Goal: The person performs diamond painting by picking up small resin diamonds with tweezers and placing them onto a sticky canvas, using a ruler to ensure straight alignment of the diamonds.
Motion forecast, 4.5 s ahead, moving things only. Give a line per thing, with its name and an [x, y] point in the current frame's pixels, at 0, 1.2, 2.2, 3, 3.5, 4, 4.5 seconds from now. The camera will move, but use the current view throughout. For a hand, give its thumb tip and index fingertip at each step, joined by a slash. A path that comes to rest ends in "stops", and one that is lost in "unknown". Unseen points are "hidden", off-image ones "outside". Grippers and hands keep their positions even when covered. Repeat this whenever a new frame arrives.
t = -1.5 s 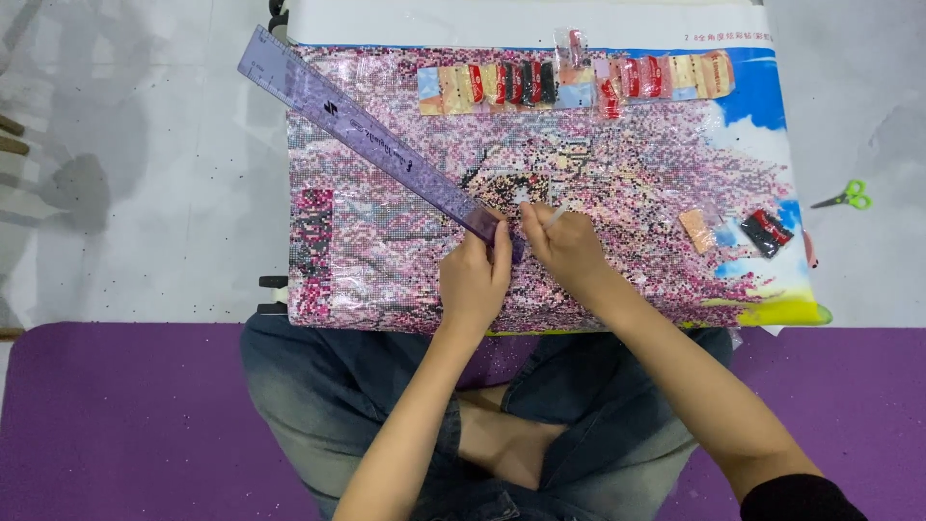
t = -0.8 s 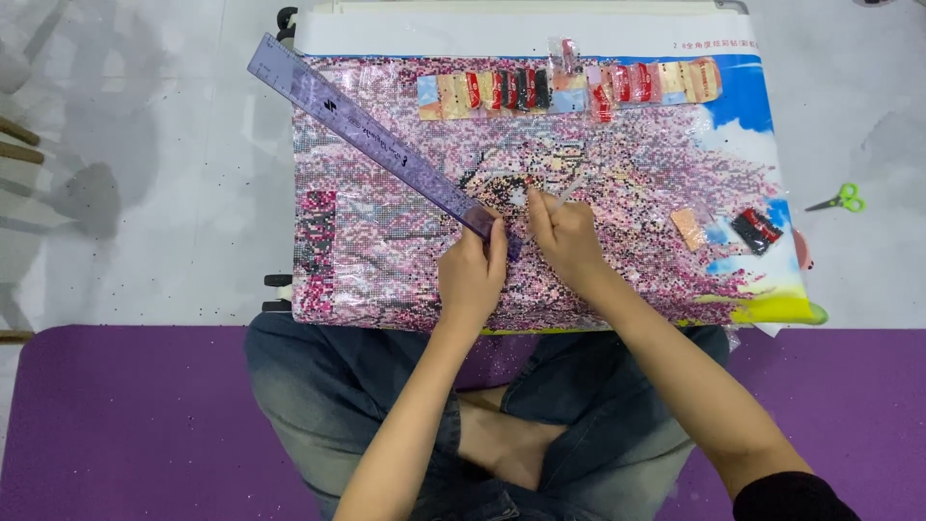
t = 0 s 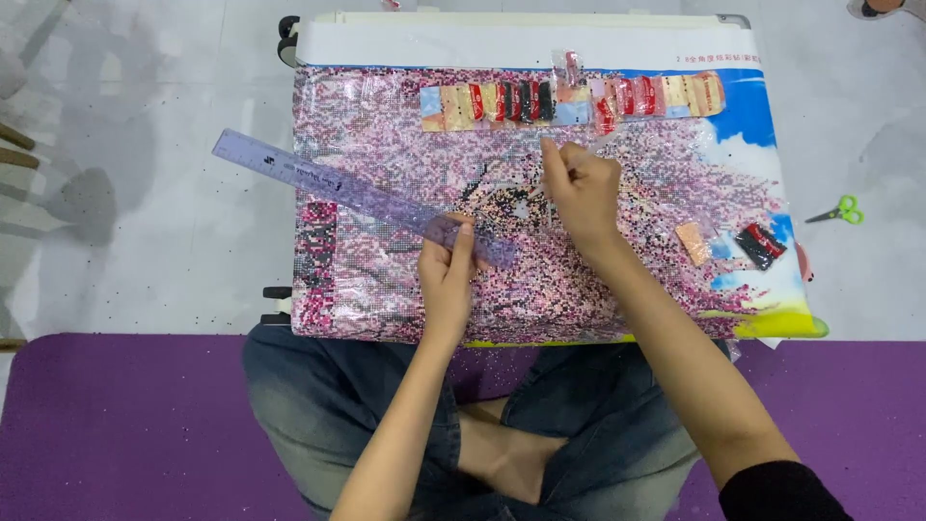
translucent purple ruler: [366, 198] [364, 165] [381, 151] [383, 153] [382, 153] [364, 186] [356, 175]
thin white applicator pen: [570, 165] [577, 210] [562, 213] [540, 231] [547, 225] [564, 166] [553, 165]
left hand: [467, 226]/[474, 222] [485, 233]/[493, 233] [486, 234]/[493, 233] [485, 233]/[492, 232] [486, 233]/[493, 231] [471, 226]/[482, 227] [472, 225]/[483, 225]
right hand: [542, 145]/[545, 184] [541, 200]/[536, 242] [531, 205]/[527, 246] [513, 220]/[519, 251] [515, 216]/[522, 254] [530, 140]/[544, 185] [527, 139]/[535, 186]

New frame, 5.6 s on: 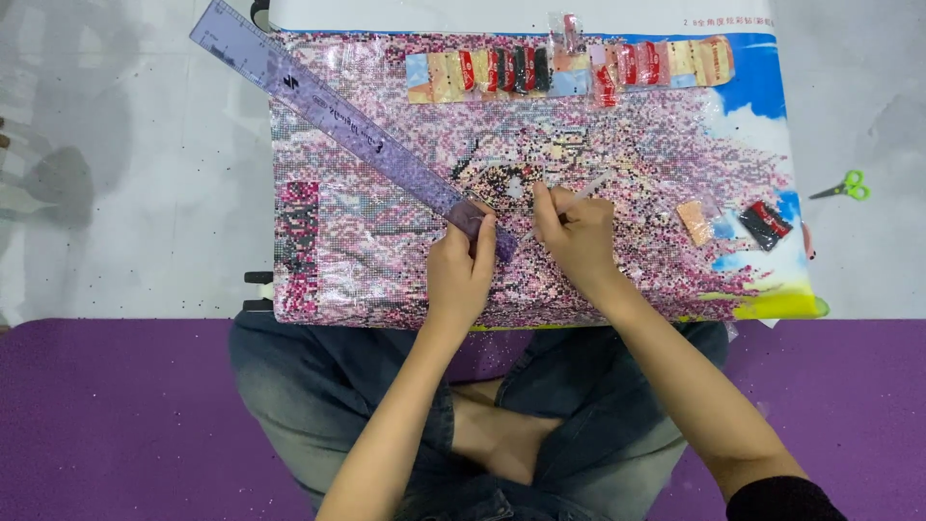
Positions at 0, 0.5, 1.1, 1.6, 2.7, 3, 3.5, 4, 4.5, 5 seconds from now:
translucent purple ruler: [360, 135] [362, 132] [351, 143] [343, 154] [346, 147] [344, 144] [346, 145] [346, 143] [351, 141] [362, 134]
thin white applicator pen: [569, 208] [567, 209] [591, 202] [591, 130] [559, 145] [540, 144] [553, 143] [548, 143] [584, 173] [565, 202]
right hand: [536, 184]/[537, 233] [530, 190]/[539, 235] [564, 175]/[553, 218] [582, 105]/[539, 139] [531, 116]/[531, 164] [511, 125]/[532, 163] [526, 122]/[529, 165] [523, 126]/[523, 165] [536, 156]/[539, 195] [533, 185]/[533, 227]

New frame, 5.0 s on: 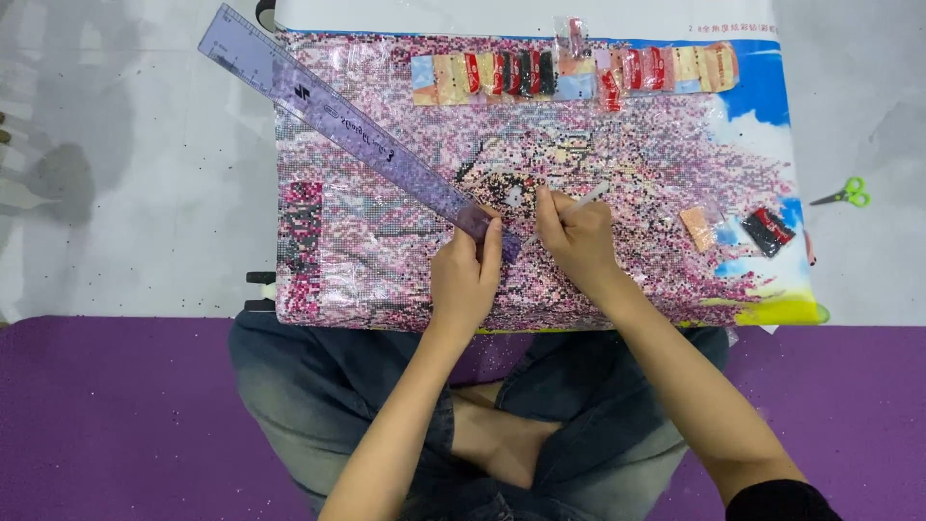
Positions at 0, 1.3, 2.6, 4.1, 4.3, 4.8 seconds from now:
translucent purple ruler: [368, 140] [378, 140] [552, 123] [330, 170] [337, 168] [360, 133]
thin white applicator pen: [570, 210] [570, 204] [655, 173] [606, 151] [621, 171] [589, 202]
left hand: [492, 223]/[497, 218] [493, 224]/[497, 221] [541, 270]/[530, 249] [449, 241]/[469, 254] [451, 234]/[466, 248] [476, 216]/[486, 213]
right hand: [538, 193]/[537, 234] [538, 193]/[536, 230] [622, 148]/[592, 185] [580, 130]/[554, 172] [598, 145]/[568, 191] [556, 185]/[546, 223]

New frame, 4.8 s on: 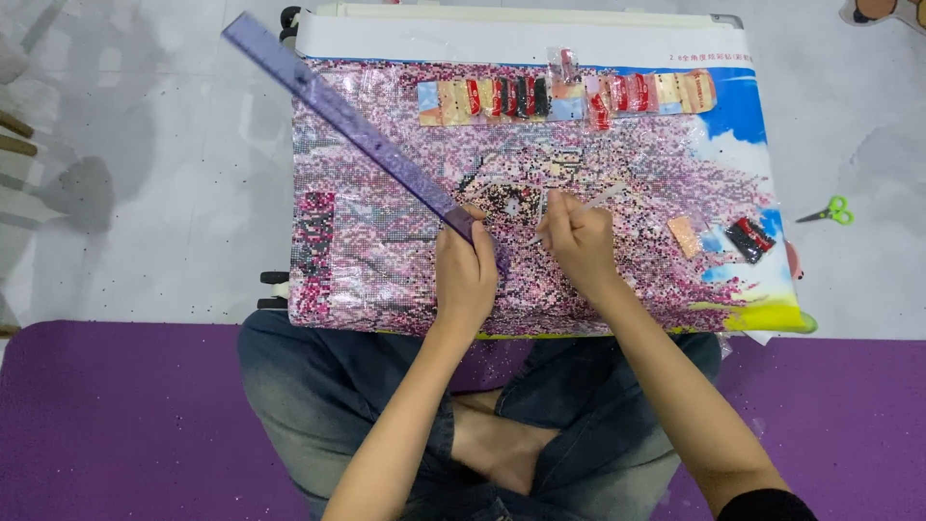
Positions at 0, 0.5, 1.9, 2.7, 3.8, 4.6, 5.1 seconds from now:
translucent purple ruler: [370, 145] [386, 141] [390, 136] [394, 136] [384, 139] [392, 140] [477, 122]
thin white applicator pen: [582, 211] [553, 223] [551, 225] [560, 222] [554, 225] [551, 229] [632, 188]
left hand: [476, 222]/[485, 220] [484, 221]/[493, 222] [486, 221]/[492, 218] [492, 221]/[494, 217] [487, 220]/[491, 215] [488, 222]/[496, 225] [508, 246]/[508, 254]
right hand: [551, 195]/[542, 232] [521, 208]/[528, 244] [519, 211]/[527, 244] [527, 203]/[525, 238] [520, 207]/[528, 242] [514, 215]/[524, 244] [635, 158]/[598, 192]

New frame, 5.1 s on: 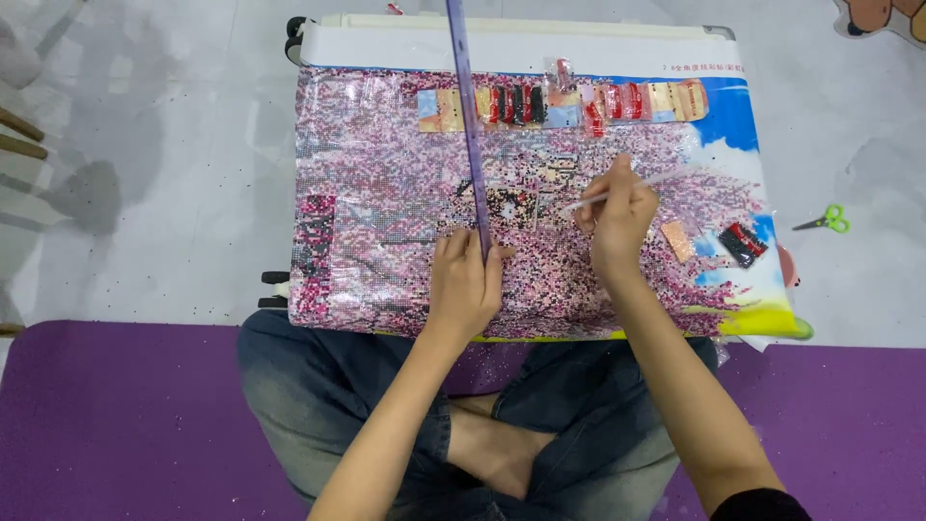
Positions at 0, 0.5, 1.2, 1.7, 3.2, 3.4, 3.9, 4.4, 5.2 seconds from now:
translucent purple ruler: [470, 124] [548, 119] [316, 158] [328, 145] [396, 142] [394, 143] [395, 147] [401, 129] [372, 144]
thin white applicator pen: [622, 190] [554, 168] [551, 169] [546, 174] [551, 218] [568, 207] [560, 210] [597, 210] [575, 174]
left hand: [500, 246]/[501, 254] [516, 252]/[508, 245] [484, 230]/[452, 221] [468, 220]/[454, 212] [495, 224]/[497, 229] [494, 224]/[496, 227] [491, 225]/[495, 228] [518, 188]/[510, 183] [495, 183]/[495, 179]
right hand: [624, 160]/[588, 193] [519, 153]/[524, 186] [530, 145]/[533, 193] [523, 148]/[528, 193] [522, 204]/[526, 236] [532, 201]/[530, 237] [529, 204]/[528, 238] [588, 186]/[556, 228] [561, 143]/[541, 187]

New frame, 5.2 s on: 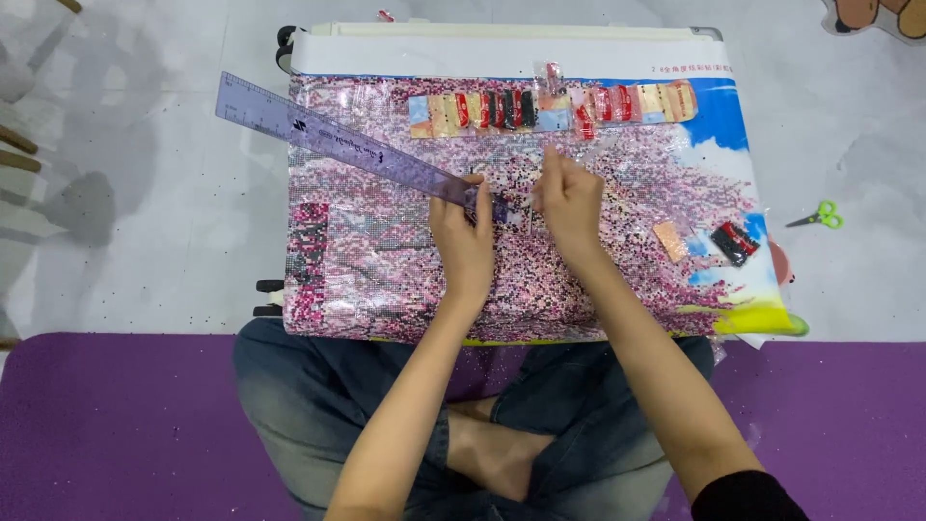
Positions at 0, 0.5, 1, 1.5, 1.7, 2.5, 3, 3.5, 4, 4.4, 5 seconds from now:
translucent purple ruler: [365, 153] [363, 153] [361, 155] [355, 173] [380, 165] [398, 155] [387, 163] [398, 166] [389, 172] [381, 181] [384, 179]
thin white applicator pen: [567, 179] [549, 183] [555, 181] [571, 219] [569, 217] [542, 229] [549, 226] [560, 170] [551, 171] stops
left hand: [487, 189]/[488, 185] [478, 185]/[481, 180] [477, 184]/[480, 180] [480, 223]/[492, 228] [489, 230]/[501, 236] [496, 231]/[498, 237] [488, 229]/[500, 241] [473, 220]/[489, 248] [455, 219]/[483, 247] [457, 220]/[483, 244] [449, 218]/[481, 242]
right hand: [553, 149]/[534, 192] [524, 160]/[524, 201] [542, 157]/[527, 198] [548, 202]/[538, 247] [538, 208]/[533, 248] [514, 222]/[527, 248] [522, 216]/[529, 250] [531, 150]/[530, 190] [524, 152]/[523, 189] [525, 151]/[521, 190] [514, 154]/[519, 193]

